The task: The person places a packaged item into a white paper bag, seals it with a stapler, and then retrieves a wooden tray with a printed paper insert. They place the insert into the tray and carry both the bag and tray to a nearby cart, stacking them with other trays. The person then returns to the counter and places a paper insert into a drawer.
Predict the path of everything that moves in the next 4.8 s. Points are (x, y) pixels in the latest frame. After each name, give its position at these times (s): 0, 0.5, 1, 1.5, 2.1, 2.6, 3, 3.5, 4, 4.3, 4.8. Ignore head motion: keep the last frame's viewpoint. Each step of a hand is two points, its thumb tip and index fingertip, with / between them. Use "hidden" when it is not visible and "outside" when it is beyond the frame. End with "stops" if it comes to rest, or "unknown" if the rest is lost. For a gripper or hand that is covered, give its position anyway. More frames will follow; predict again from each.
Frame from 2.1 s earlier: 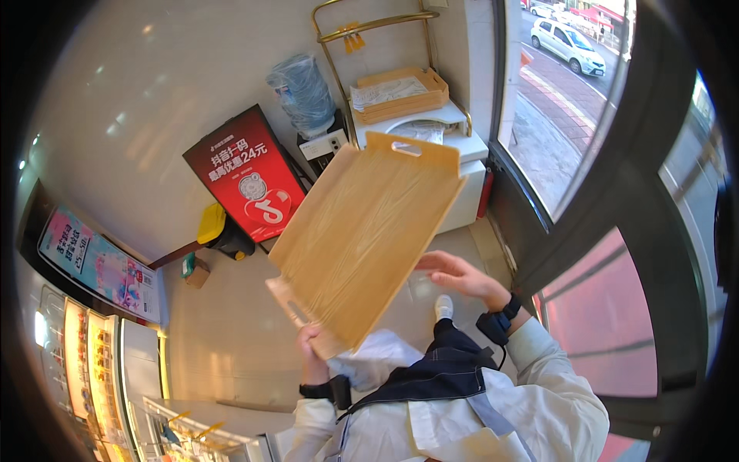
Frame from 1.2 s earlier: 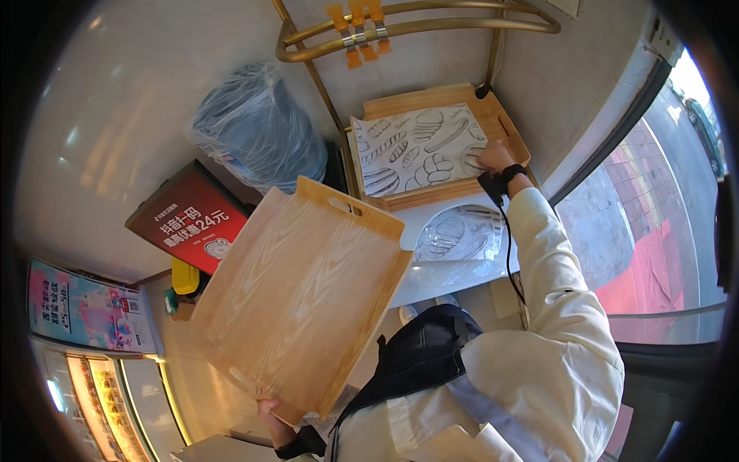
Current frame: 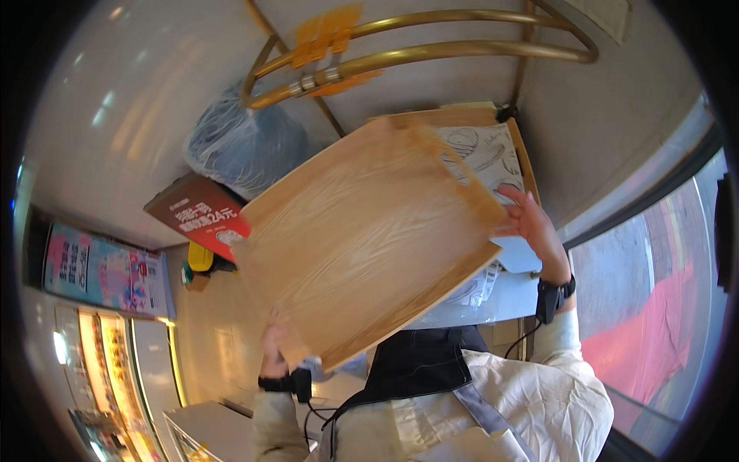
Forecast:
empty wooden tray: (367, 240) (445, 185) (438, 168) (441, 169) (441, 169) (441, 169) (432, 141) (452, 151) (450, 317) (456, 318) (454, 302)
folded white printed paper: (341, 367) (364, 268) (314, 307) (298, 410) (337, 376) (343, 364) (315, 353) (301, 368) (297, 359) (300, 337) (329, 287)
left hand: (278, 331)/(281, 305) (341, 217)/(346, 221) (256, 313)/(265, 300) (269, 432)/(270, 419) (319, 396)/(320, 388) (300, 363)/(305, 354) (266, 341)/(290, 339) (253, 341)/(266, 343) (278, 323)/(284, 327) (298, 299)/(301, 301) (344, 225)/(346, 230)
right hand: (519, 195)/(503, 190) (553, 178)/(550, 172) (511, 173)/(518, 156) (318, 399)/(310, 391) (439, 257)/(435, 241) (481, 228)/(482, 223) (482, 166)/(492, 153) (505, 197)/(505, 195) (484, 400)/(484, 397) (478, 396)/(482, 390) (524, 321)/(524, 301)

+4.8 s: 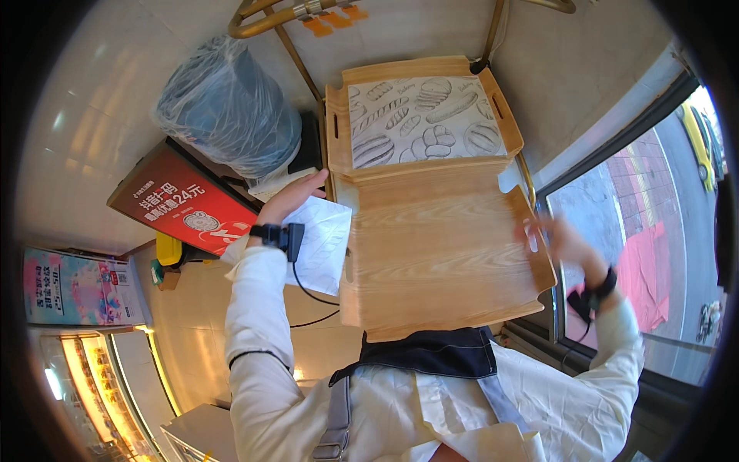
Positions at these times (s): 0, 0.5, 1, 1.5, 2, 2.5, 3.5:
stack of wooden trays: (423, 122) (417, 124) (423, 133) (438, 179) (434, 145) (415, 194) hidden
flat bread-print tray liner: (424, 120) (421, 121) (426, 124) (440, 173) (433, 145) (414, 190) hidden
folded white printed paper: (314, 243) (335, 224) (321, 235) (343, 303) (361, 272) (287, 412) outside
left hand: (326, 173)/(326, 182) (346, 155)/(343, 163) (325, 166)/(323, 173) (340, 239)/(336, 238) (353, 197)/(348, 201) (271, 411)/(282, 407) outside
right hand: (526, 250)/(521, 232) (506, 132)/(508, 133) (518, 142)/(520, 144) (535, 190)/(537, 183) (526, 149)/(526, 149) (427, 249)/(419, 231) outside

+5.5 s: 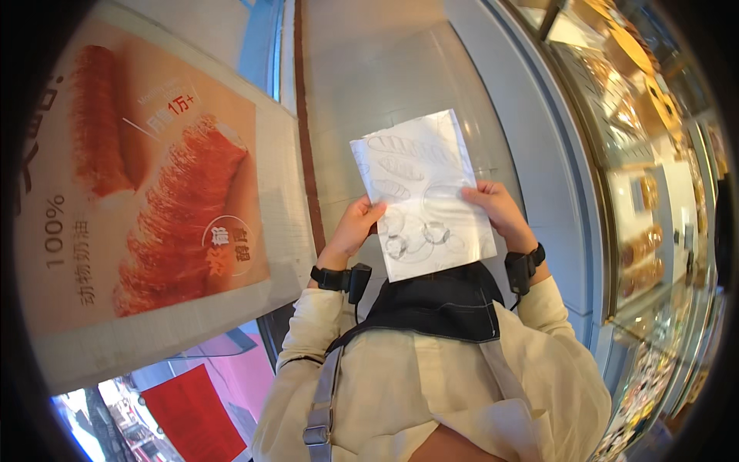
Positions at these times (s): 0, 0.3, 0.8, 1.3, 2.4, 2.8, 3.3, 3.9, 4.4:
folded white printed paper: (424, 194) (409, 94) outside outside outside outside outside stops
left hand: (381, 204)/(389, 199) (359, 93)/(372, 90) outside outside outside outside outside stops
right hand: (464, 195)/(454, 194) (434, 66)/(429, 65) outside outside outside outside outside outside outside

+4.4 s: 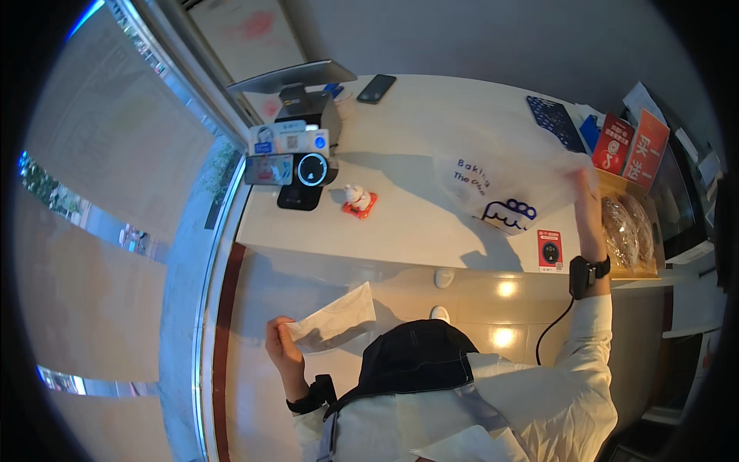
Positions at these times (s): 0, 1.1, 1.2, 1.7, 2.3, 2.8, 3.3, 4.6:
folded white printed paper: (335, 320) (214, 338) (200, 335) (172, 288) (198, 170) (234, 115) (270, 83) (326, 61)
left hand: (281, 322)/(291, 321) (183, 327)/(187, 331) (170, 318)/(171, 324) (161, 274)/(160, 273) (208, 159)/(210, 156) (246, 105)/(248, 104) (287, 89)/(289, 89) (335, 60)/(338, 61)
right hand: (580, 170)/(564, 172) (275, 289)/(270, 290) (250, 280)/(246, 280) (248, 230)/(253, 225) (283, 192)/(295, 182) (298, 85)/(299, 81) (318, 89)/(318, 91) (375, 88)/(381, 92)

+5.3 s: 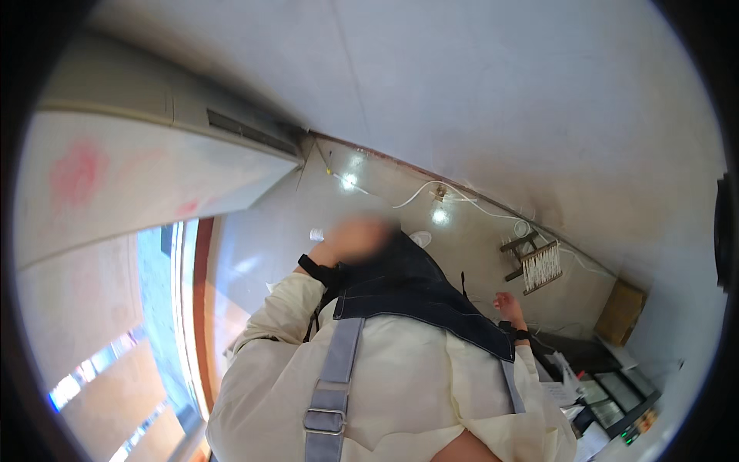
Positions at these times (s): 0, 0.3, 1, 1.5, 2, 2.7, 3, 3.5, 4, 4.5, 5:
folded white printed paper: (345, 240) (377, 257) (464, 297) (460, 285) (453, 277) (451, 295) (448, 293) (410, 283) (410, 282) (395, 267) (381, 233)
wooden folding stool with straps: (535, 262) (535, 262) (531, 245) (533, 252) (514, 252) (460, 223) (409, 229) (377, 247) (375, 268) (354, 256) (341, 207)
white power cable with yellow tape: (413, 198) (413, 198) (413, 198) (413, 198) (413, 198) (413, 198) (413, 198) (413, 198) (413, 198) (341, 193) (338, 181)
left hand: (385, 236)/(384, 234) (398, 239)/(399, 238) (441, 272)/(444, 270) (431, 273)/(435, 272) (428, 271)/(432, 270) (436, 268)/(433, 269) (440, 260)/(420, 253) (393, 263)/(391, 265) (388, 280)/(389, 280) (369, 265)/(368, 265) (353, 216)/(353, 221)
right hand: (498, 294)/(496, 295) (531, 280)/(531, 280) (525, 262)/(520, 246) (529, 268)/(526, 264) (523, 253)/(520, 247) (480, 229)/(477, 226) (435, 229)/(419, 214) (377, 220)/(371, 214) (393, 201)/(392, 195) (382, 201)/(383, 196) (384, 197)/(383, 193)

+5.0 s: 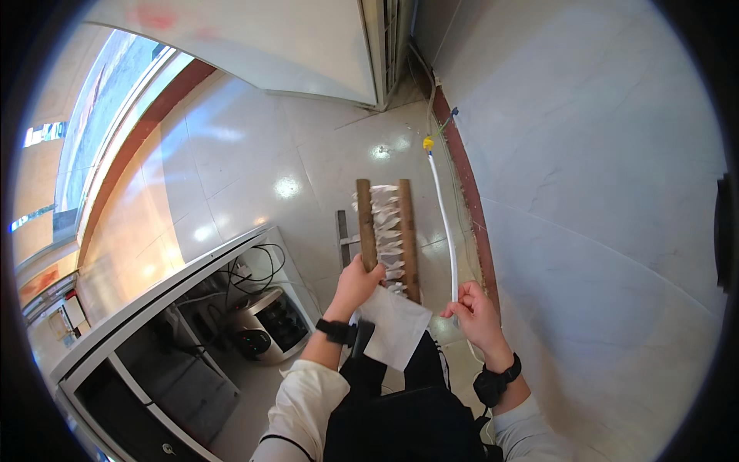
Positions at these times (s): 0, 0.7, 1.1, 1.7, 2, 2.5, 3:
folded white printed paper: (393, 326) (391, 240) (391, 241) (400, 251) (411, 225) (390, 241) (345, 280)
wooden folding stool with straps: (383, 240) (416, 172) (417, 171) (420, 174) (419, 153) (421, 147) (421, 147)
white power cable with yellow tape: (450, 248) (441, 224) (449, 203) (465, 149) (442, 218) (437, 226) (413, 229)
left hand: (384, 266)/(374, 265) (387, 183)/(368, 181) (390, 184)/(371, 183) (394, 196)/(377, 194) (393, 170)/(377, 172) (380, 188)/(374, 191) (320, 242)/(325, 241)
right hand: (454, 304)/(458, 299) (457, 293)/(460, 288) (453, 271)/(457, 266) (472, 237)/(475, 225) (456, 302)/(460, 298) (450, 282)/(453, 275) (434, 281)/(439, 274)

